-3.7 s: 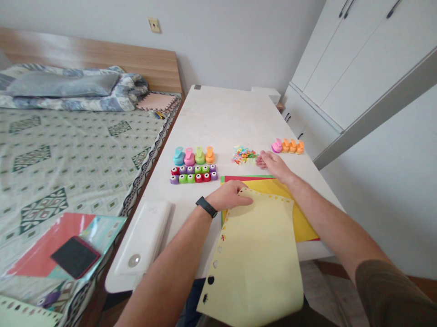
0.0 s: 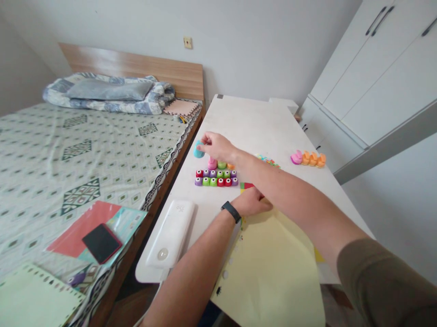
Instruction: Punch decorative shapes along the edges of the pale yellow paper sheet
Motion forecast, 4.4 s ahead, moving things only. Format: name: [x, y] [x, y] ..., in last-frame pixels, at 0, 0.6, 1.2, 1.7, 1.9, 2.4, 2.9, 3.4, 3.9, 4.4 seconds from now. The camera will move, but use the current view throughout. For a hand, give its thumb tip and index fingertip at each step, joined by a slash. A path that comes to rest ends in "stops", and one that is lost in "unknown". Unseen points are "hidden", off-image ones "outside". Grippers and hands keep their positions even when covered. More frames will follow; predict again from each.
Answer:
pale yellow paper sheet: [272, 268] [275, 247] [285, 232] [288, 223] [289, 223] [289, 222] [290, 222] [305, 221] [301, 230] [295, 230]
blue craft punch: [199, 150] [304, 168] [319, 172] [317, 173] [317, 173] [317, 172] [311, 175] [307, 170] [289, 183] [284, 184]
left hand: [273, 206]/[275, 201] [273, 198]/[270, 200] [269, 184]/[269, 186] [266, 179]/[266, 179] [266, 180]/[266, 180] [266, 179]/[265, 180] [267, 179]/[267, 178] [271, 176]/[279, 185] [281, 193]/[280, 196] [278, 194]/[277, 195]
right hand: [196, 147]/[202, 146] [314, 167]/[311, 160] [328, 170]/[322, 169] [324, 172]/[319, 170] [324, 172]/[319, 170] [326, 171]/[319, 171] [316, 173]/[313, 171] [312, 166]/[308, 166] [290, 181]/[282, 175] [285, 183]/[277, 176]

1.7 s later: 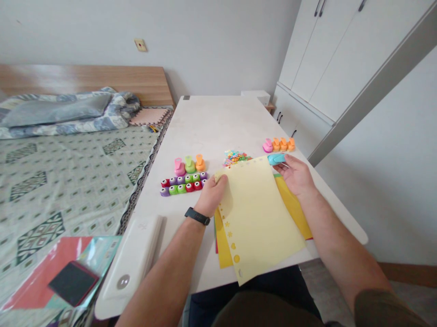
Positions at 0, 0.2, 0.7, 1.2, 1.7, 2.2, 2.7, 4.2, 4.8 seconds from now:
pale yellow paper sheet: [259, 214] [259, 214] [259, 214] [260, 213] [268, 210] [269, 220] [265, 221] stops
blue craft punch: [277, 159] [277, 159] [277, 159] [270, 162] [266, 159] [248, 176] [246, 178] stops
left hand: [231, 176]/[233, 176] [230, 176]/[233, 176] [230, 176]/[232, 176] [231, 176]/[234, 174] [228, 172]/[243, 179] [245, 187]/[248, 189] stops
right hand: [286, 156]/[282, 156] [286, 156]/[282, 156] [287, 156]/[282, 156] [278, 160]/[277, 158] [273, 153]/[270, 154] [252, 172]/[247, 168] [249, 175]/[244, 170] [247, 175]/[242, 172] [245, 176]/[243, 173]

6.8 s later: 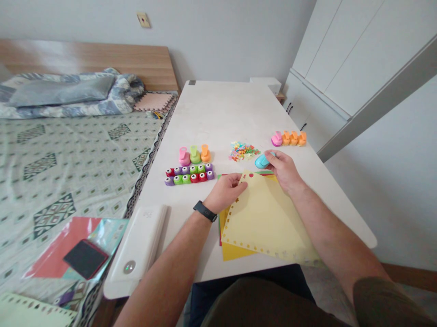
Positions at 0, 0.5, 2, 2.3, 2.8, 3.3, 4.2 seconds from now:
pale yellow paper sheet: [268, 216] [268, 220] [276, 223] [277, 224] [277, 226] [277, 225] [261, 230]
blue craft punch: [263, 161] [267, 156] [284, 152] [280, 151] stops
left hand: [252, 184]/[253, 183] [255, 192]/[250, 196] [255, 196]/[251, 197] [256, 197]/[252, 199] [256, 204]/[254, 206] [257, 200]/[253, 202] [250, 191]/[250, 190]
right hand: [267, 153]/[264, 155] [268, 154]/[270, 148] [282, 144]/[286, 150] [279, 143]/[282, 145] [246, 171]/[244, 173] [251, 154]/[251, 155] [177, 154]/[188, 149]

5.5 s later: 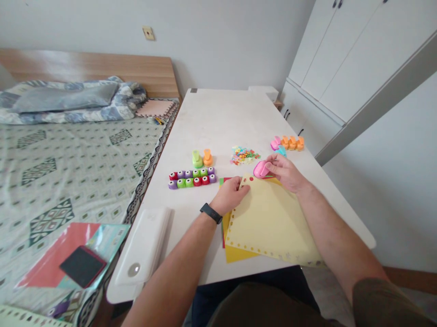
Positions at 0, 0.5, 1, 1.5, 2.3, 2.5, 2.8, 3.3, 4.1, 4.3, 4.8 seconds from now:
pink craft punch: [262, 169] [261, 168] [254, 171] [250, 175] [250, 176] [249, 176] [249, 176] [248, 176] [259, 164] stops
left hand: [251, 188]/[250, 188] [252, 186]/[252, 188] [253, 186]/[252, 191] [251, 187]/[246, 184] [252, 188]/[246, 180] [252, 188]/[246, 180] [252, 189]/[246, 180] [252, 189]/[246, 180] [253, 189]/[247, 181] [253, 189]/[247, 182] [258, 200]/[255, 202]
right hand: [267, 165]/[268, 163] [267, 163]/[268, 164] [259, 166]/[260, 165] [254, 170]/[256, 167] [254, 171]/[257, 169] [254, 172]/[256, 169] [254, 172]/[258, 169] [252, 171]/[258, 169] [268, 157]/[271, 163] stops

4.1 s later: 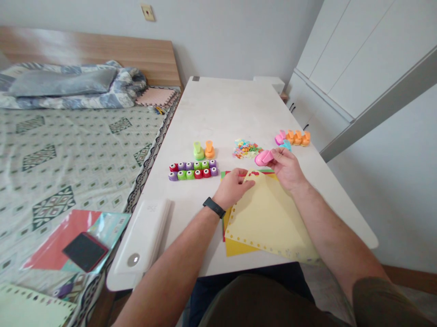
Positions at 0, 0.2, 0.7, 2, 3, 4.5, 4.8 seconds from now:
pink craft punch: [264, 158] [265, 158] [267, 158] [258, 157] [267, 159] [264, 171] [264, 171]
left hand: [256, 183]/[250, 176] [256, 183]/[250, 176] [261, 195]/[258, 197] [258, 211]/[261, 210] [258, 181]/[259, 181] stops
right hand: [274, 150]/[276, 157] [275, 150]/[277, 157] [277, 149]/[276, 157] [266, 148]/[267, 154] [278, 152]/[279, 155] [267, 165]/[271, 164] [268, 165]/[274, 164]

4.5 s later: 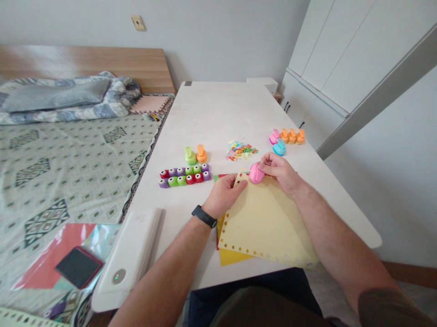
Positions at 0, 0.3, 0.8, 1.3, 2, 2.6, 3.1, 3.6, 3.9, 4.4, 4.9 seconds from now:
pink craft punch: [257, 173] [257, 173] [257, 174] [263, 162] [265, 157] [260, 158] [261, 155] [260, 154] [261, 154] [263, 153] [266, 155]
right hand: [259, 167]/[264, 165] [259, 166]/[266, 165] [259, 166]/[269, 165] [269, 153]/[276, 158] [271, 150]/[277, 155] [265, 155]/[272, 156] [264, 158]/[271, 153] [262, 161]/[269, 153] [267, 153]/[271, 152] [274, 146]/[269, 151] [277, 146]/[271, 151]

